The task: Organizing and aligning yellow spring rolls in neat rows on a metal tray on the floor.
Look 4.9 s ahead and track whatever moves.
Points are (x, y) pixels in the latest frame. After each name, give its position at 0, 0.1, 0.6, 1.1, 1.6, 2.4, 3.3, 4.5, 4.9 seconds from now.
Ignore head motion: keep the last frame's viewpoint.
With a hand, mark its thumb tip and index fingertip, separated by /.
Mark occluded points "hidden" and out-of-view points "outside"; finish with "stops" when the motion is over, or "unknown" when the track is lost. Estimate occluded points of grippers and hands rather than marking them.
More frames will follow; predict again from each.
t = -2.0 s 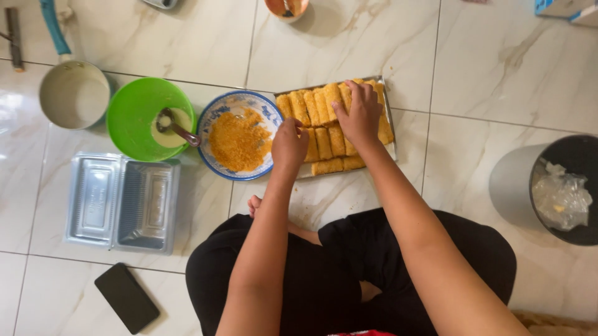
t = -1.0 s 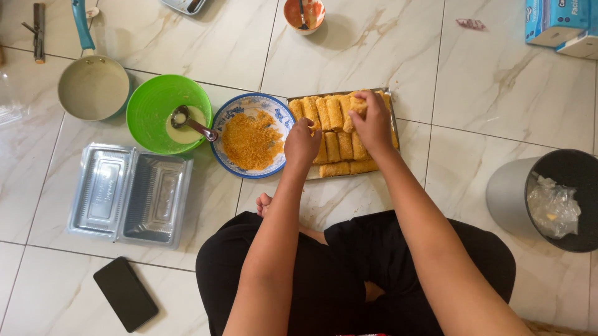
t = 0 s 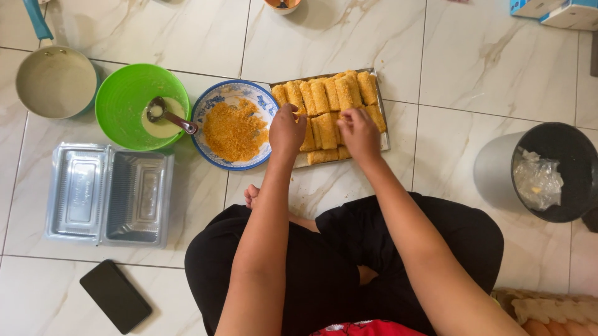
left hand: (303, 118)/(296, 113) (304, 118)/(297, 113) (306, 122)/(298, 115) (307, 124)/(299, 116) (308, 123)/(299, 116) (298, 125)/(291, 115) (308, 136)/(296, 130) (305, 137)/(294, 127) (306, 135)/(296, 124)
right hand: (337, 123)/(343, 115) (349, 129)/(358, 118) (344, 142)/(353, 126) (328, 148)/(327, 130) (324, 147)/(326, 130) (348, 126)/(349, 122) (371, 122)/(379, 114) (353, 117)/(353, 112) (325, 136)/(330, 124)

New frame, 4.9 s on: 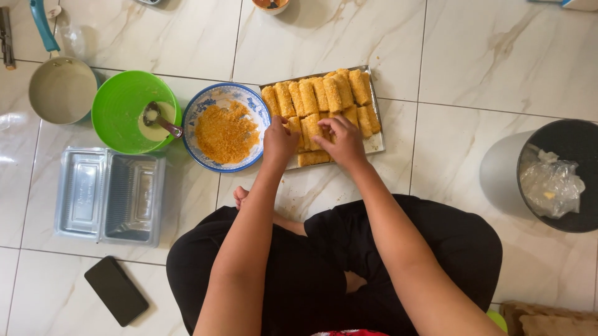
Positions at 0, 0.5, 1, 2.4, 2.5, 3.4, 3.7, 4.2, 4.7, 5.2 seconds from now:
yellow breaded spring roll: (313, 131) (315, 131) (315, 131) (317, 131) (317, 131) (314, 130) (316, 126) (329, 140) stops
left hand: (297, 136)/(287, 125) (295, 134)/(287, 124) (294, 134)/(286, 124) (296, 135)/(290, 124) (295, 135)/(289, 124) (298, 136)/(289, 124) (296, 133)/(288, 123) (270, 125)/(263, 123) (268, 150)/(266, 145) (289, 174)/(290, 160)
right hand: (315, 137)/(319, 125) (310, 144)/(315, 122) (311, 143)/(314, 118) (331, 104)/(342, 86) (329, 106)/(339, 88) (314, 144)/(310, 119) (315, 136)/(316, 120) (347, 106)/(348, 103) (377, 129)/(384, 115) (389, 139)/(392, 128)

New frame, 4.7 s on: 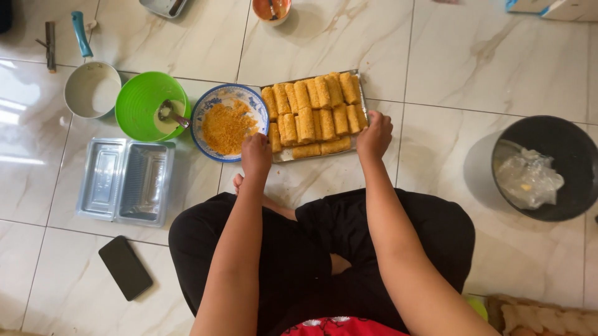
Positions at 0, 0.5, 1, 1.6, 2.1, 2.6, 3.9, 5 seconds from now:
rectangular metal tray: (315, 116) (315, 116) (319, 118) (335, 132) stops
yellow breaded spring roll: (340, 120) (340, 120) (340, 120) (372, 142) (368, 132) (334, 107) stops
yellow breaded spring roll: (349, 88) (349, 88) (349, 88) (349, 88) (349, 88) (349, 88) (371, 113) (378, 116)
left hand: (266, 146)/(264, 142) (284, 169)/(286, 156) (285, 171)/(287, 160) (290, 153)/(286, 141) (287, 145)/(280, 136) (291, 145)/(283, 136) (290, 140)/(284, 139) (295, 133)/(288, 126)
right hand: (365, 129)/(371, 115) (378, 138)/(381, 128) (370, 146)/(370, 151) (372, 136)/(380, 135) (366, 126)/(374, 121) (334, 108)/(340, 98) (372, 119)/(373, 120) (328, 141)/(331, 125)

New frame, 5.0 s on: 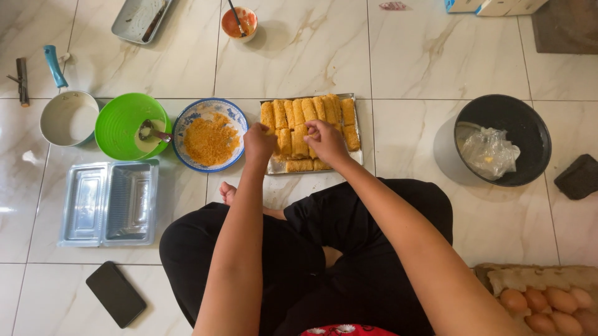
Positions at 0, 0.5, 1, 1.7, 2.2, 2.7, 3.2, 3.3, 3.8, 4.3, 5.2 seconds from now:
yellow breaded spring roll: (348, 112) (336, 117) (330, 110) (331, 104) (330, 103) (331, 103) hidden hidden hidden hidden hidden
yellow breaded spring roll: (267, 116) (267, 116) (267, 116) (269, 111) (271, 106) (274, 106) (330, 128) (338, 131) (333, 136) (330, 136) (327, 137)
left hand: (274, 138)/(267, 132) (299, 128)/(286, 122) (274, 146)/(268, 135) (272, 124)/(263, 117) (275, 118)/(263, 109) (277, 111)/(268, 105) (316, 120)/(317, 123) (314, 123)/(313, 124) (292, 139)/(289, 136) (278, 141)/(275, 138) (290, 131)/(296, 143)
right hand: (305, 140)/(306, 125) (328, 128)/(338, 122) (346, 133)/(354, 131) (327, 111)/(328, 104) (332, 114)/(331, 106) (325, 120)/(324, 111) (334, 124)/(333, 123) (342, 127)/(342, 126) (330, 139)/(337, 130) (330, 134)/(335, 121) (309, 128)/(311, 129)

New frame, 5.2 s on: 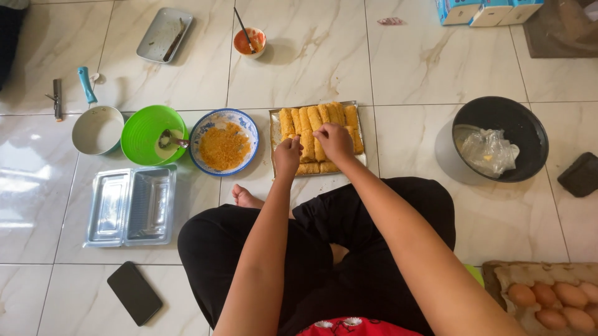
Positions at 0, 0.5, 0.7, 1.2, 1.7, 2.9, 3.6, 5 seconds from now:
yellow breaded spring roll: (329, 167) (329, 167) (329, 167) (331, 164) (341, 165) (328, 142) stops
yellow breaded spring roll: (308, 168) (308, 168) (308, 168) (307, 166) (311, 167) (313, 166) (312, 166) (310, 142)
left hand: (297, 137)/(303, 149) (292, 148)/(291, 152) (292, 160)/(285, 153) (298, 171)/(278, 162) (307, 171)/(293, 165) (315, 174)/(301, 167) (313, 171)/(305, 162) (308, 137)/(301, 139)
right hand: (314, 134)/(316, 134) (338, 132)/(340, 133) (353, 144)/(352, 146) (341, 167)/(345, 166) (347, 163)/(352, 163) (350, 137)/(350, 132) (357, 137)/(355, 131) (331, 134)/(331, 134)

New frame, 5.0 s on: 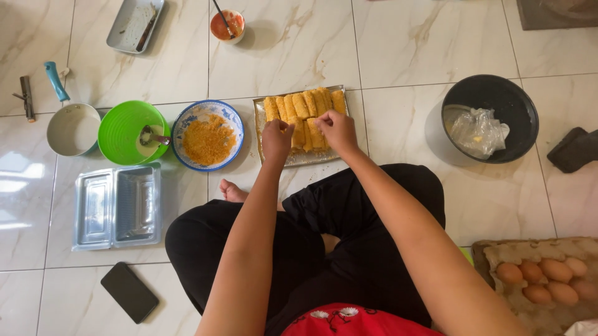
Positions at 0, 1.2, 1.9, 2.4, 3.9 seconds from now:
left hand: (294, 126)/(287, 129) (280, 117)/(280, 120) (262, 155)/(260, 151) (262, 152)/(256, 145) (260, 147)/(263, 141)
right hand: (316, 123)/(316, 122) (306, 119)/(306, 110) (356, 133)/(357, 134) (353, 135)/(354, 130) (353, 124)/(349, 118)

